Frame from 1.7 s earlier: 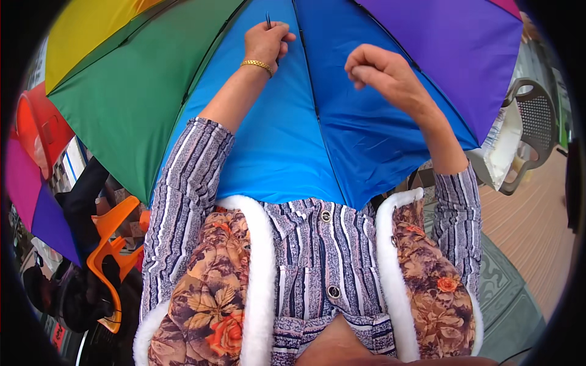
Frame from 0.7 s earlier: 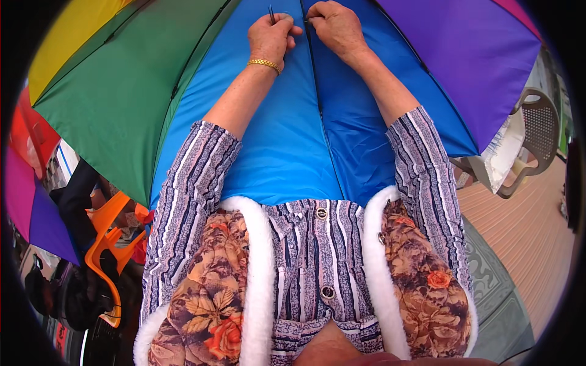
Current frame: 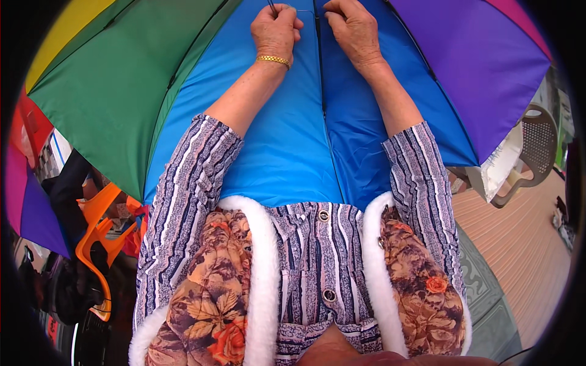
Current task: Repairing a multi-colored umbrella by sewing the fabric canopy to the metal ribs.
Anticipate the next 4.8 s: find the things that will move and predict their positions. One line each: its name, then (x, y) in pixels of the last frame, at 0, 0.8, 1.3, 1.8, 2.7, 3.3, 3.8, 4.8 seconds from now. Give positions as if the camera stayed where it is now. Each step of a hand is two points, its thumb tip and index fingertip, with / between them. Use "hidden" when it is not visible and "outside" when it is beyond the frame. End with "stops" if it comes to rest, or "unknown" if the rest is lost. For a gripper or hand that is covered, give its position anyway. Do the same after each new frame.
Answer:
small black thread snips: (274, 10) (291, 18) (284, 22) (273, 26) (278, 20) (273, 25) (272, 25) (262, 28)
sewing needle with thread: (321, 16) (321, 20) (322, 21) (320, 17) (305, 23) (313, 22) (308, 26) (309, 32)
left hand: (288, 10)/(290, 13) (304, 16)/(305, 22) (298, 22)/(299, 28) (292, 24)/(292, 28) (292, 22)/(288, 17) (285, 25)/(282, 22) (284, 25)/(281, 22) (276, 29)/(272, 28)
right hand: (329, 10)/(328, 7) (327, 16)/(327, 16) (330, 20)/(330, 17) (328, 21)/(327, 22) (311, 19)/(309, 20) (323, 22)/(322, 24) (317, 25)/(314, 26) (318, 34)/(316, 33)

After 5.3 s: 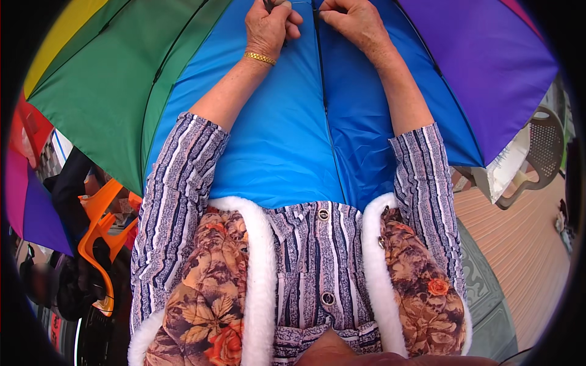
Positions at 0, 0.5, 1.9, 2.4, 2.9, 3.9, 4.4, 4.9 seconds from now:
small black thread snips: (268, 5) (272, 7) hidden hidden hidden hidden (269, 35) hidden
left hand: (284, 5)/(281, 5) (287, 5)/(284, 5) (304, 4)/(302, 6) (301, 5)/(298, 8) (302, 3)/(298, 5) (308, 3)/(286, 5) (302, 3)/(292, 12) (306, 13)/(300, 20)
right hand: (325, 12)/(326, 11) (321, 12)/(324, 9) outside outside (317, 3)/(319, 2) outside outside (328, 4)/(324, 3)

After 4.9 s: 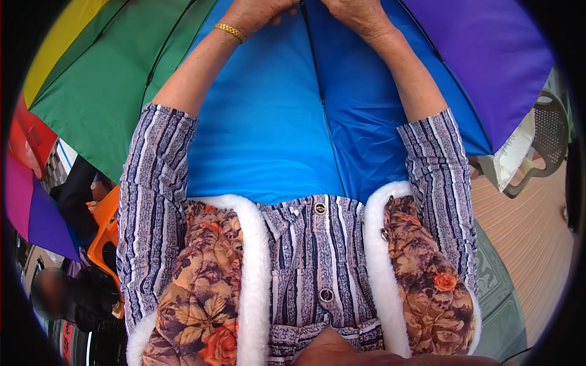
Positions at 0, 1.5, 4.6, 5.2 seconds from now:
rainbow umbrella: (294, 81) (294, 81) (278, 51) (283, 56)
left hand: outside/(291, 7) outside unknown
right hand: outside outside (371, 118)/(377, 116) (379, 111)/(384, 110)

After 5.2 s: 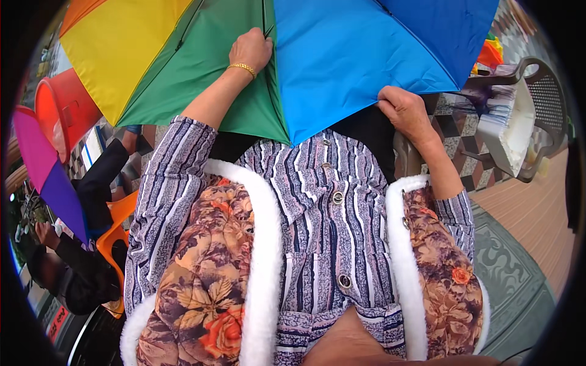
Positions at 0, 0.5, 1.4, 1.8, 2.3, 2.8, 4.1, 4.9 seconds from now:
rainbow umbrella: (279, 53) (298, 56) (311, 60) (314, 63) (314, 67) (314, 66) (321, 62) (314, 63)
small black thread snips: hidden (288, 43) (284, 42) (286, 44) (286, 42) (290, 36) (281, 30) (279, 30)
sewing needle with thread: hidden hidden (318, 28) (317, 36) (313, 33) (313, 31) (311, 35) (305, 35)
left hand: (267, 37)/(256, 43) (292, 24)/(288, 35) (293, 27)/(296, 33) (294, 31)/(296, 33) (297, 32)/(299, 33) (305, 29)/(304, 30) (292, 27)/(299, 31) (288, 27)/(292, 29)
right hand: (378, 100)/(383, 99) (383, 100)/(389, 98) (326, 34)/(324, 31) (325, 40)/(324, 38) (320, 31)/(319, 33) (317, 28)/(318, 31) (310, 35)/(312, 38) (305, 34)/(307, 37)

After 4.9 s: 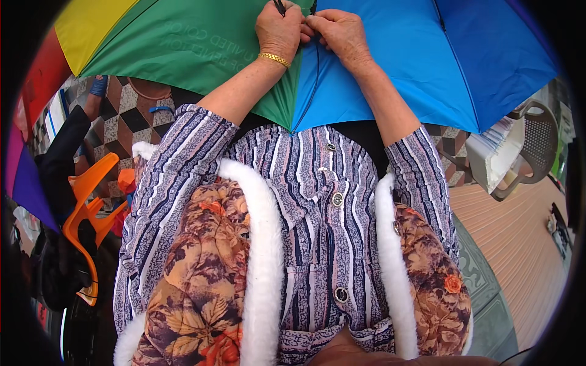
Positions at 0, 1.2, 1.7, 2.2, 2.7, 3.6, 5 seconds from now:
rainbow umbrella: (309, 50) (295, 49) (293, 50) (291, 53) (291, 52) (286, 52) (282, 53)
small black thread snips: (280, 9) (269, 3) (266, 3) (269, 3) (267, 2) (263, 3) (256, 5)
sewing needle with thread: (307, 19) (326, 2) (303, 11) (299, 9) (303, 12) (299, 11) (299, 6)
left hand: (292, 8)/(294, 11) (283, 5)/(287, 10) (280, 9)/(284, 13) (284, 4)/(286, 5) (276, 3)/(282, 11) (274, 4)/(277, 10) (268, 3)/(270, 6)
right hand: (308, 19)/(308, 22) outside (312, 14)/(312, 13) (304, 5)/(303, 5) (312, 9)/(309, 3) (305, 11)/(302, 3) (307, 5)/(304, 2)

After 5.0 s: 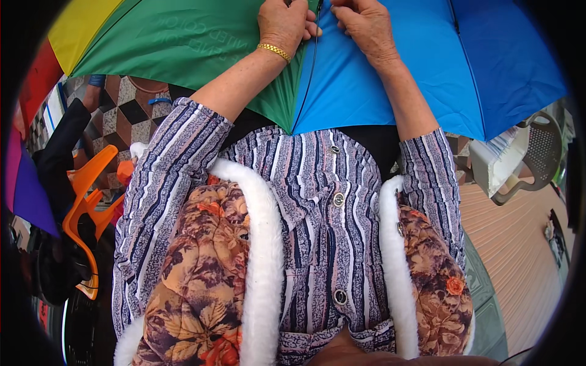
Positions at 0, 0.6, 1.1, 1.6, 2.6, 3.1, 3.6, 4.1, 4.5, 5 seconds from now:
rainbow umbrella: (309, 52) (313, 49) (312, 49) (311, 49) (306, 47) (305, 46) (303, 45) (302, 45) (301, 46) (297, 45)
small black thread snips: (287, 3) (296, 2) (296, 1) (292, 2) (292, 0) outside outside outside outside outside
sewing needle with thread: (331, 8) (334, 14) (333, 10) (317, 15) (315, 14) (313, 13) (311, 12) (309, 11) (314, 6) (320, 0)
right hand: (338, 8)/(335, 5) (341, 14)/(338, 11) (338, 12)/(336, 10) (320, 12)/(319, 18) (319, 11)/(316, 16) unknown

